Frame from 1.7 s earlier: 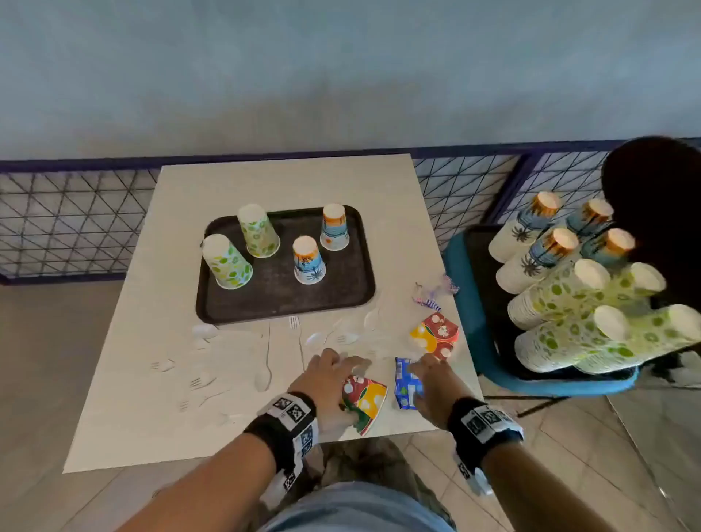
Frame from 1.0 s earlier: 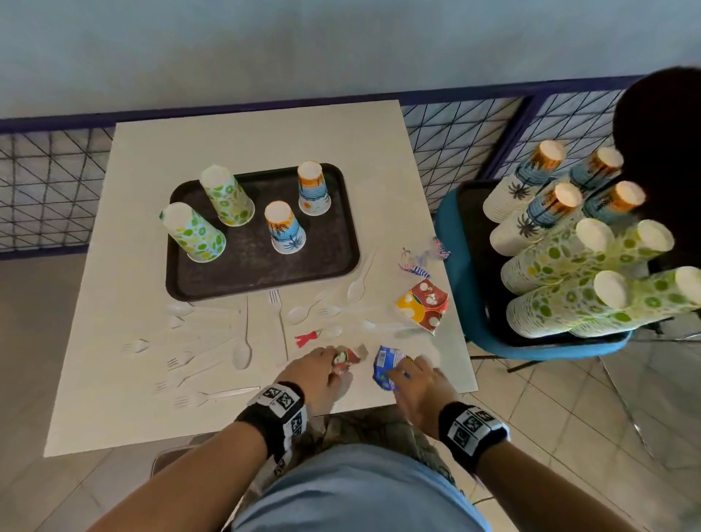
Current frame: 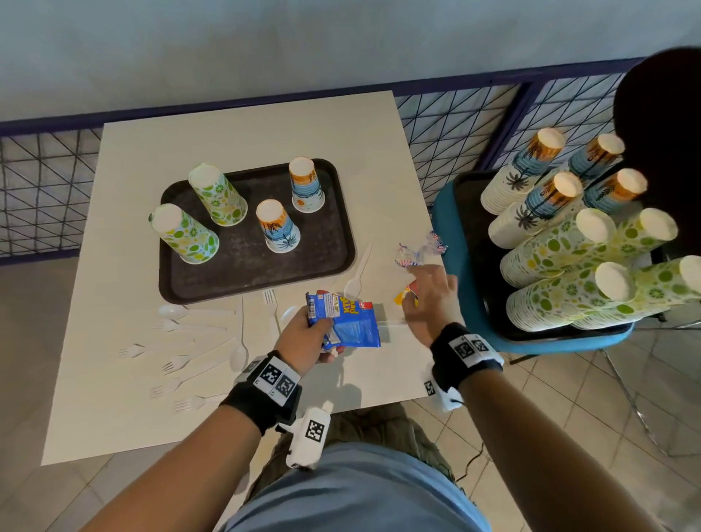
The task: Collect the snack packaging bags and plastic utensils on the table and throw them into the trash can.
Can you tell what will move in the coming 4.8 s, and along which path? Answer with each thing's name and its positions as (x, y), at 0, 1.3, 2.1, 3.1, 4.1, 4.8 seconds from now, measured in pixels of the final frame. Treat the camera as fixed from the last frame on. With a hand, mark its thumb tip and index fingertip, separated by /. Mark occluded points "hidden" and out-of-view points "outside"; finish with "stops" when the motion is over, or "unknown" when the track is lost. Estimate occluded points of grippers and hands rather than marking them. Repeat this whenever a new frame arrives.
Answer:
blue snack bag: (346, 321) (335, 316) (303, 336) (288, 371) (287, 371) (292, 362)
red and yellow snack package: (407, 294) (395, 271) (323, 306) (265, 353) (265, 351) (268, 344)
clear wrapper with blue stripes: (419, 250) hidden (283, 299) (219, 327) stops
bunch of white plastic spoons: hidden hidden hidden (361, 326) (339, 312) (350, 281)
left hand: (328, 318)/(331, 314) (319, 310)/(320, 306) (298, 318)/(304, 315) (255, 346)/(255, 348) (254, 345)/(252, 347) (258, 338)/(258, 340)
right hand: (410, 296)/(409, 273) (402, 262)/(411, 252) (325, 286)/(326, 286) (384, 336)/(378, 318) (353, 318)/(343, 304) (365, 281)/(359, 264)

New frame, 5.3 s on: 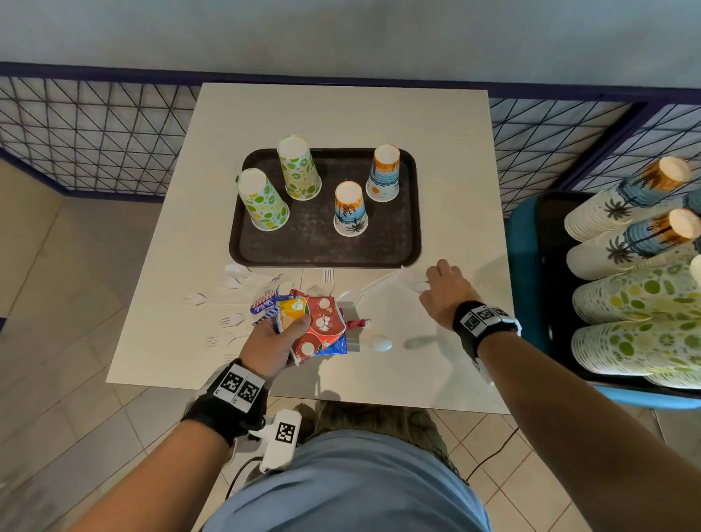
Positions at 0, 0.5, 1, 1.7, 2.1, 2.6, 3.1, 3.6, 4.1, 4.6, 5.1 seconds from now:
blue snack bag: (336, 346) (327, 353) (325, 351) (327, 343) (328, 336) (330, 329) (332, 322) (335, 314) (324, 316) (315, 324) (309, 325)
red and yellow snack package: (315, 322) (307, 330) (305, 328) (302, 331) (309, 312) (302, 321) (305, 310) (306, 287) (300, 298) (290, 304) (286, 304)
clear wrapper with blue stripes: (265, 301) (254, 309) (254, 308) (259, 296) (257, 294) (259, 286) (260, 287) (251, 290) (233, 291) (222, 300) (218, 301)
bunch of white plastic spoons: (418, 285) (351, 319) (341, 283) (308, 298) (326, 271) (297, 284) (302, 279) (284, 282) (288, 310) (282, 315) (279, 317)
white plastic spoon: hidden hidden hidden hidden hidden hidden hidden hidden (382, 347) (393, 331) (405, 313)
left hand: (307, 317)/(306, 316) (298, 322)/(298, 324) (300, 318)/(297, 321) (298, 299)/(304, 296) (294, 296)/(301, 300) (301, 290)/(312, 287) (302, 290)/(308, 285) (304, 285)/(304, 282) (294, 302)/(285, 301) (282, 305)/(272, 296) (277, 306)/(266, 301)
right hand: (429, 291)/(432, 278) (357, 323)/(351, 313) (340, 298)/(343, 292) (301, 310)/(306, 295) (319, 284)/(326, 288) (322, 317)/(313, 278) (324, 299)/(322, 274) (312, 312)/(307, 306) (390, 311)/(385, 306) (373, 343)/(376, 332) (401, 315)/(401, 304)

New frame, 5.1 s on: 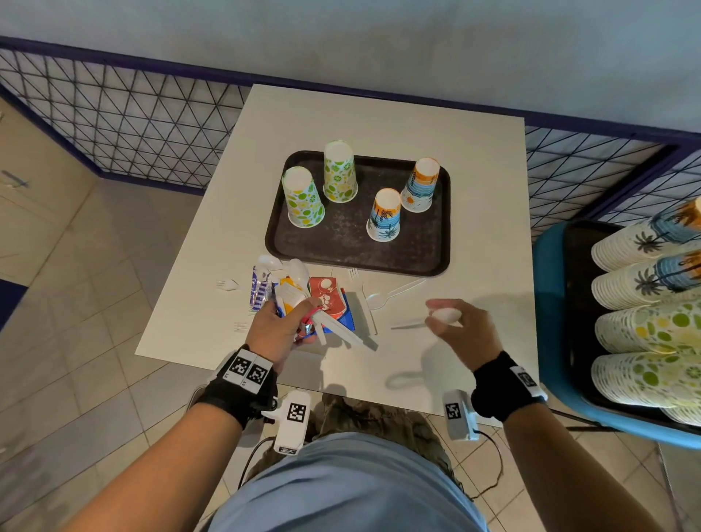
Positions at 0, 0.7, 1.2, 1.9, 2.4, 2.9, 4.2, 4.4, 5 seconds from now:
blue snack bag: (343, 319) (347, 315) (344, 310) (203, 392) (111, 484) hidden hidden hidden hidden
red and yellow snack package: (323, 296) (325, 294) (321, 291) (173, 373) (107, 448) (178, 426) hidden hidden hidden
clear wrapper with blue stripes: (261, 285) (259, 290) (255, 298) (89, 395) (38, 489) (151, 441) hidden hidden hidden
bunch of white plastic spoons: (314, 308) (316, 307) (313, 304) (169, 392) (116, 464) (194, 432) hidden hidden hidden
white plastic spoon: (436, 318) (394, 296) (439, 305) (191, 332) (113, 409) (192, 412) hidden hidden hidden
left hand: (315, 297)/(304, 291) (318, 295)/(307, 288) (314, 294)/(301, 290) (159, 386)/(157, 378) (103, 452)/(97, 459) (182, 424)/(174, 436) (169, 418)/(155, 410) (217, 386)/(204, 373) (288, 357)/(289, 340)
right hand: (429, 320)/(430, 310) (404, 302)/(401, 286) (451, 312)/(455, 302) (218, 347)/(211, 346) (142, 415)/(145, 427) (201, 414)/(211, 415) (143, 406)/(140, 392) (230, 352)/(220, 346) (394, 307)/(394, 299)

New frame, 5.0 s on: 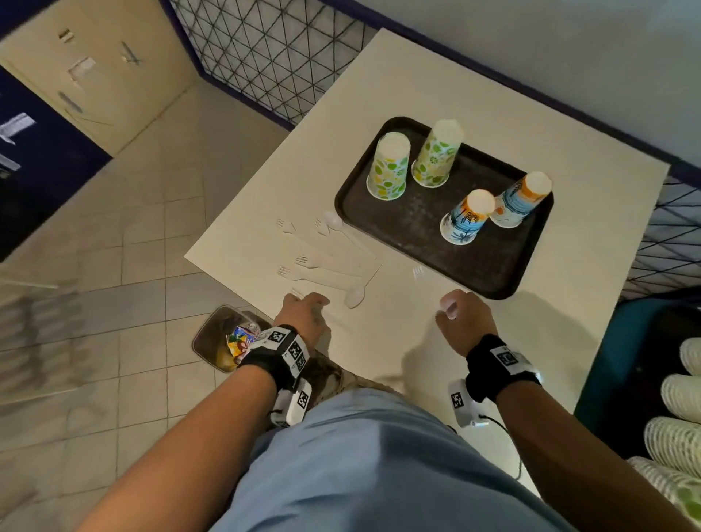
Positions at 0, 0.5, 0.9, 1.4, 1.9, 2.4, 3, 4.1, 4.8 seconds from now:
bunch of white plastic forks and spoons: (318, 308) (339, 321) (362, 303) (351, 261) (323, 238) (277, 246) (265, 252) (271, 231) (264, 213)
white plastic fork: (428, 285) (434, 300) (419, 264) (370, 239) hidden hidden hidden hidden hidden
white plastic spoon: (359, 292) (359, 292) (359, 292) (359, 292) (359, 292) (359, 292) (315, 273) (304, 260) (294, 222)
left hand: (317, 318)/(324, 302) (331, 319)/(332, 313) (352, 291)/(365, 291) (353, 264)/(358, 259) (338, 235)/(337, 259) (282, 256)/(292, 274) (269, 260)/(277, 278) (283, 241)/(282, 261) (290, 230)/(282, 245)
right hand: (439, 315)/(442, 307) (435, 314)/(443, 309) (419, 288)/(422, 296) (391, 279)/(390, 290) (330, 275)/(331, 283) (371, 288)/(356, 277) (329, 272)/(329, 270) (312, 270)/(318, 266) (293, 250)/(298, 245)

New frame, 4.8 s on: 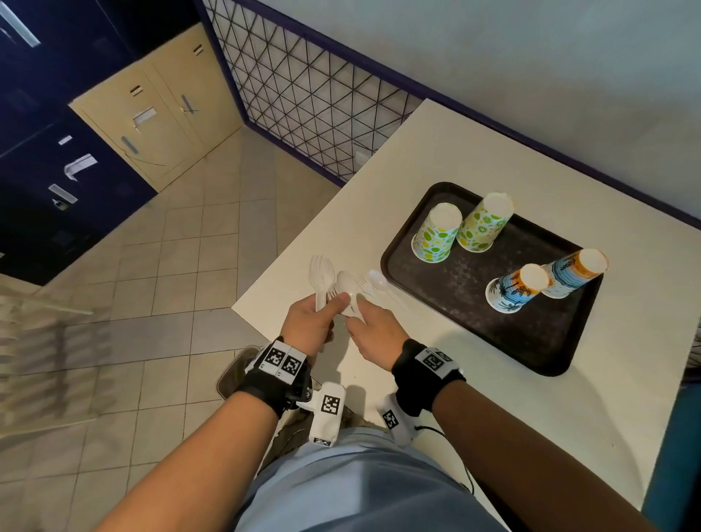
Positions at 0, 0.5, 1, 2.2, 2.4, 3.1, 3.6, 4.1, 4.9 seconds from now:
bunch of white plastic forks and spoons: (322, 281) (323, 279) (295, 293) (290, 297) (284, 294) (308, 285) (311, 280) (320, 280) (341, 267)
left hand: (345, 297)/(338, 314) (333, 282)/(345, 309) (315, 293)/(305, 321) (309, 308)/(298, 325) (315, 302)/(300, 313) (315, 274)/(326, 304) (320, 274)/(326, 313) (332, 276)/(336, 315) (365, 266)/(351, 301)
right hand: (349, 319)/(349, 310) (341, 322)/(334, 331) (363, 321)/(366, 306) (355, 318)/(343, 300) (355, 314)/(346, 297) (345, 296)/(342, 301) (395, 320)/(386, 310) (392, 320)/(379, 297) (354, 294)/(366, 288)

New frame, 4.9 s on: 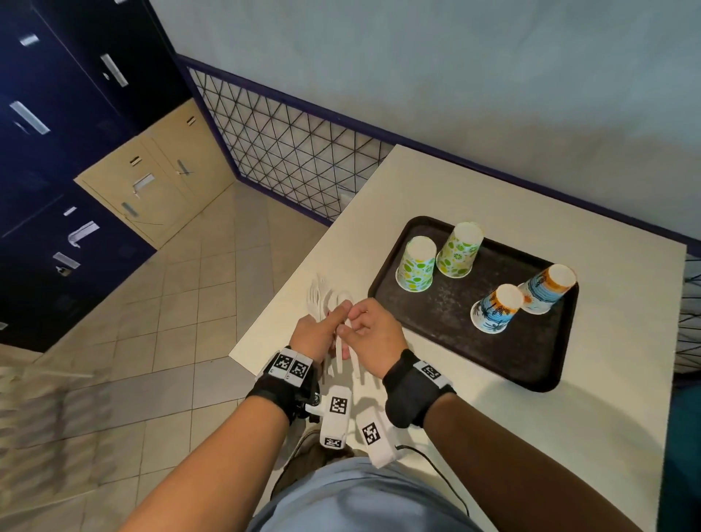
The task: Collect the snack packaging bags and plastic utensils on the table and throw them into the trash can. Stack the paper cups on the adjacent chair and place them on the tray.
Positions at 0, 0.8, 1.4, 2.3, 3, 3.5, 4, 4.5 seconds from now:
bunch of white plastic forks and spoons: (326, 305) (314, 327) hidden hidden (244, 428) (244, 428) hidden hidden
left hand: (348, 302)/(339, 336) (348, 319)/(342, 346) unknown
right hand: (341, 329)/(351, 322) (367, 360)/(363, 359) unknown

